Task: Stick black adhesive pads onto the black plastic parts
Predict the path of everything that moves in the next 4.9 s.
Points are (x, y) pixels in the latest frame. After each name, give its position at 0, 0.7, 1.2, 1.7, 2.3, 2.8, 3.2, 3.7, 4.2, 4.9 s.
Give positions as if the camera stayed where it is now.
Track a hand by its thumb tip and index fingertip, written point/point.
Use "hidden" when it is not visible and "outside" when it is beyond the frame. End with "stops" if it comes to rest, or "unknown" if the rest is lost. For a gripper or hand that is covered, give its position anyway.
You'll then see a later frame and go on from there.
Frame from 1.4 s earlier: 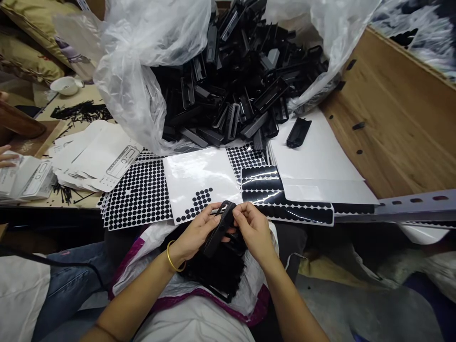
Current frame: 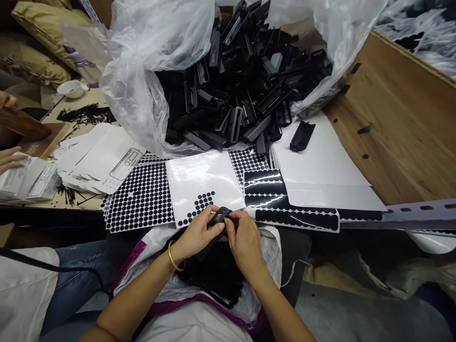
black plastic part: hidden hidden (196, 140) (201, 195) (212, 222) (216, 226) (221, 231) (220, 231) (219, 239) (219, 241)
left hand: (225, 223)/(225, 216) (195, 140)/(204, 135) (195, 138)/(198, 136) (205, 181)/(204, 194) (214, 208)/(217, 207) (219, 208)/(221, 212) (226, 212)/(226, 214) (225, 213)/(226, 211) (226, 219)/(230, 209) (225, 219)/(228, 209)
right hand: (230, 217)/(231, 209) (220, 210)/(217, 210) (211, 212)/(209, 214) (216, 209)/(219, 215) (219, 218)/(220, 225) (241, 218)/(239, 222) (254, 213)/(251, 218) (257, 214)/(254, 221) (232, 216)/(237, 223) (230, 216)/(232, 223)

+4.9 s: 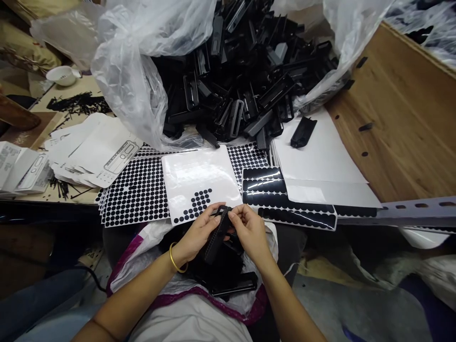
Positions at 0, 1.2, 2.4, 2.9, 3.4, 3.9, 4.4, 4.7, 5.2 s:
black plastic part: (208, 136) (211, 137) (210, 212) (205, 215) (217, 223) (220, 221) (219, 217) stops
left hand: (224, 215)/(227, 204) (204, 144)/(215, 134) (214, 200)/(220, 194) (211, 201)/(217, 198) (223, 210)/(224, 205) (223, 221)/(224, 200) (220, 215)/(223, 199) (219, 214)/(220, 198) (219, 214)/(220, 197)
right hand: (229, 211)/(231, 218) (224, 205)/(221, 209) (219, 209)/(219, 214) (253, 209)/(250, 210) (254, 211)/(252, 218) (257, 211)/(254, 216) (224, 223)/(228, 230) (221, 222)/(224, 230) (220, 221)/(221, 228)

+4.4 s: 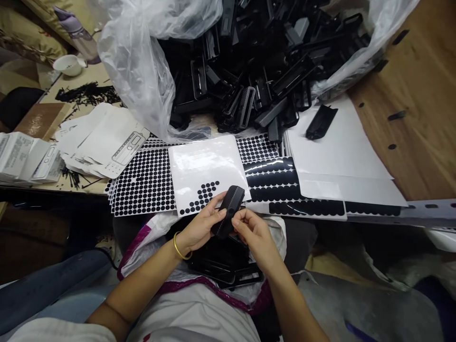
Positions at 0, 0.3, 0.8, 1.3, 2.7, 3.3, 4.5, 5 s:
black plastic part: (194, 105) (194, 105) (194, 105) (194, 105) (196, 105) (197, 160) (224, 207) (223, 196)
left hand: (229, 209)/(231, 192) (228, 208)/(228, 192) (227, 208)/(228, 190) (230, 224)/(227, 187) (191, 125)/(195, 108) (198, 154)/(199, 156) (224, 200)/(223, 198) (221, 198)/(223, 188)
right hand: (233, 217)/(236, 224) (229, 216)/(232, 224) (228, 215)/(230, 222) (229, 215)/(230, 221) (252, 213)/(252, 215) (214, 199)/(212, 199) (250, 204)/(248, 206) (269, 207)/(269, 213)

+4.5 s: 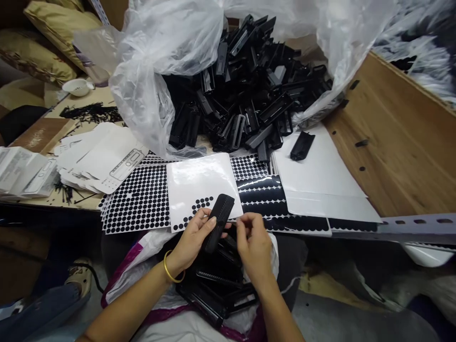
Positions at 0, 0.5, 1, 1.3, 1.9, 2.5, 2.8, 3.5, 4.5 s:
black plastic part: (217, 222) (216, 212) (218, 216) (217, 217) (215, 217) (215, 217) (217, 217) (214, 211) hidden
left hand: (217, 216)/(217, 214) (214, 214)/(216, 204) (216, 221)/(219, 206) (216, 221)/(220, 206) (220, 232)/(219, 206) (209, 240)/(218, 204) (218, 231)/(219, 203) (215, 227)/(215, 201) (205, 189)/(210, 183)
right hand: (242, 220)/(240, 222) (260, 223)/(260, 229) (221, 224)/(224, 231) (222, 223)/(224, 230) (219, 222)/(220, 228) (219, 222)/(220, 228) (220, 221)/(220, 227) (227, 219)/(229, 212) (243, 216)/(244, 213)

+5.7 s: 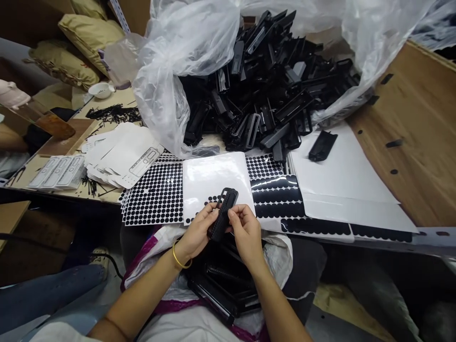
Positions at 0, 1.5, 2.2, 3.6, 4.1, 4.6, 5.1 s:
black plastic part: (223, 215) (234, 242) (228, 245) (225, 247) (225, 245) (224, 245) (226, 242)
left hand: (221, 209)/(223, 204) (242, 227)/(242, 221) (238, 230)/(239, 224) (239, 228)/(239, 227) (240, 232)/(238, 226) (239, 231)/(236, 224) (237, 230)/(234, 222)
right hand: (229, 209)/(229, 214) (260, 228)/(263, 236) (248, 228)/(252, 234) (246, 229)/(249, 235) (245, 228)/(248, 234) (244, 226)/(245, 233) (245, 223)/(245, 229)

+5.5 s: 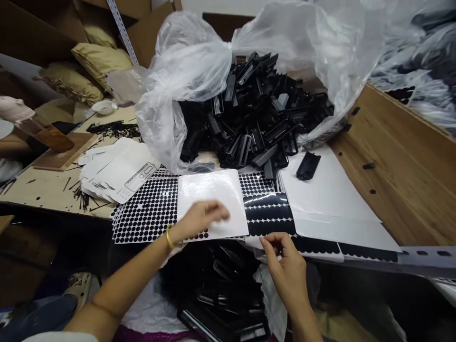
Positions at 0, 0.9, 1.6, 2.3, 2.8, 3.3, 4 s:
black plastic part: hidden (224, 178) (229, 229) (229, 233) (229, 248) (229, 256) (226, 258)
small bunch of black plastic parts: hidden (198, 170) (202, 181) stops
left hand: (227, 210)/(228, 210) (216, 186)/(216, 169) (228, 230)/(235, 222) (233, 238)/(237, 227) (230, 232)/(232, 240) (235, 238)/(237, 236) (236, 240)/(236, 238)
right hand: (263, 237)/(265, 242) (218, 215)/(216, 214) (238, 226)/(238, 231) (242, 233)/(241, 239) (280, 242)/(280, 244) (249, 239)/(251, 247) (243, 234)/(243, 241)

